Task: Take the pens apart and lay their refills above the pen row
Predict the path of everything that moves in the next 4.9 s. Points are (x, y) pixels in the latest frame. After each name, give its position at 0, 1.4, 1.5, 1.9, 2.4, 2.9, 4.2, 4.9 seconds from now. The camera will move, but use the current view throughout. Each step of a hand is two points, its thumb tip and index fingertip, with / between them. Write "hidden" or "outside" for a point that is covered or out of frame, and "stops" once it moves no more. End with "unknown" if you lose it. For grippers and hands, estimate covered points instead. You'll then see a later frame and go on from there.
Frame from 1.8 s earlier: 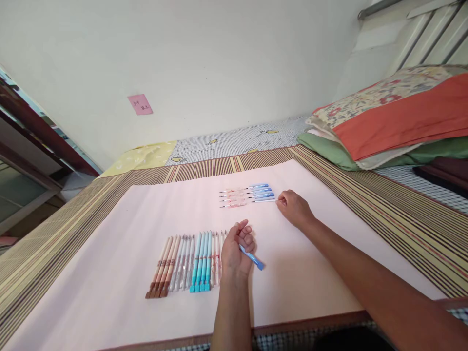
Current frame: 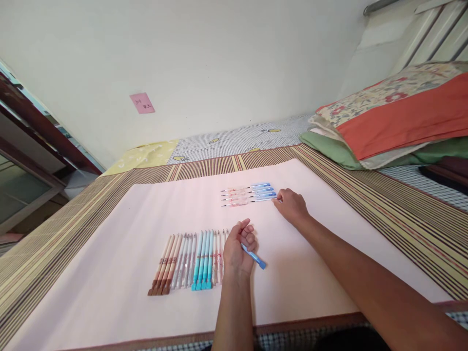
blue pen: (254, 255) (253, 255) (253, 255) (253, 255) (249, 249) (252, 246) (267, 229) (269, 228)
left hand: (241, 222)/(248, 221) (241, 220)/(247, 221) (241, 220)/(247, 221) (240, 220)/(246, 221) (217, 214)/(238, 214) (217, 215)/(238, 213) (254, 219)/(253, 228) (255, 219)/(254, 228)
right hand: (275, 199)/(278, 201) (270, 199)/(277, 198) (270, 199)/(277, 198) (270, 199)/(277, 199) (259, 236)/(260, 236) (255, 248)/(254, 250) (277, 231)/(271, 226) (277, 227)/(274, 227)

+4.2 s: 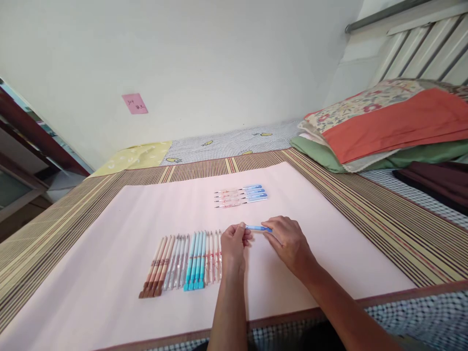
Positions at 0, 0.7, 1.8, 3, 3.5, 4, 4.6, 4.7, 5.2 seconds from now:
blue pen: (258, 229) (260, 228) (258, 203) (245, 221) (239, 226) (241, 225) (243, 226) (243, 226) (228, 226)
left hand: (246, 220)/(245, 229) (247, 220)/(246, 228) (242, 220)/(243, 223) (245, 219)/(242, 220) (241, 218)/(242, 220) (244, 221)/(245, 220) (245, 222)/(247, 221) (245, 222)/(247, 222) (231, 218)/(231, 219)
right hand: (267, 230)/(262, 226) (267, 227)/(265, 227) (266, 202)/(265, 202) (249, 223)/(249, 222) (248, 205)/(246, 208) (248, 205)/(246, 207) (248, 208)/(246, 211) (247, 209)/(245, 212) (251, 207)/(246, 210)

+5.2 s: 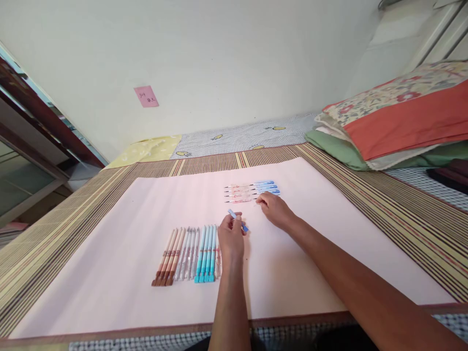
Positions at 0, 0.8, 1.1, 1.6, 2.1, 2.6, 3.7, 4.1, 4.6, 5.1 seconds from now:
blue pen: (238, 220) (248, 220) (249, 218) (248, 219) (243, 216) (247, 216) (273, 199) (271, 198) stops
left hand: (242, 213)/(242, 214) (252, 214)/(254, 216) (252, 218)/(257, 221) (252, 215)/(253, 214) (244, 212)/(242, 210) (242, 213)/(241, 214) (243, 213)/(242, 213) (245, 214)/(245, 214) stops
right hand: (262, 203)/(257, 205) (249, 203)/(250, 205) (247, 206)/(249, 208) (255, 207)/(252, 207) (250, 222)/(246, 215) (253, 219)/(250, 216) (280, 201)/(277, 200) (279, 199)/(277, 198) stops

